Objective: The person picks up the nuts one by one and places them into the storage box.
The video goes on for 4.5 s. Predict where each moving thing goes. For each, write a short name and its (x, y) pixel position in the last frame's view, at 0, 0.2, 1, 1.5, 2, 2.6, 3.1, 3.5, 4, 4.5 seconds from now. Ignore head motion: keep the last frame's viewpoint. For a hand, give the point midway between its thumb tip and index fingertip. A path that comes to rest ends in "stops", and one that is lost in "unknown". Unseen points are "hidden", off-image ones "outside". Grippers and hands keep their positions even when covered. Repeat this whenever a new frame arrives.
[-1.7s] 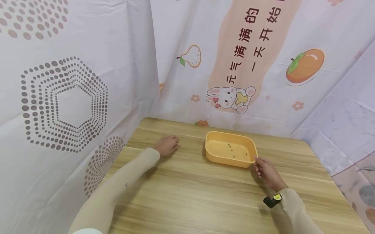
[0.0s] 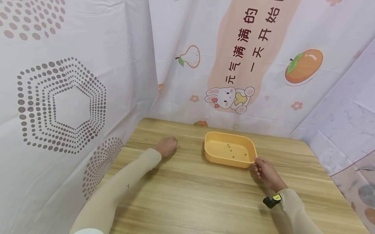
left hand: (173, 148) (173, 148) (172, 149) (173, 147) (175, 146) (177, 144) (182, 143) (184, 143) (190, 143) (196, 143)

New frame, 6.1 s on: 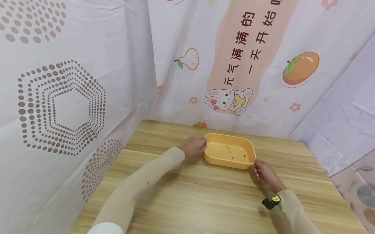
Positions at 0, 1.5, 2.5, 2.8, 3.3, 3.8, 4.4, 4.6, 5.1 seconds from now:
small dark nut: (206, 144) (234, 158) stops
left hand: (204, 147) (202, 147) (183, 147) (179, 148) (175, 150) stops

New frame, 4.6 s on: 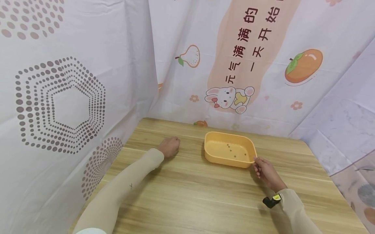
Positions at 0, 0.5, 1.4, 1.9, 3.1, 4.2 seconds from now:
left hand: (175, 147) (175, 147) (174, 146) (176, 144) (188, 145) (204, 147)

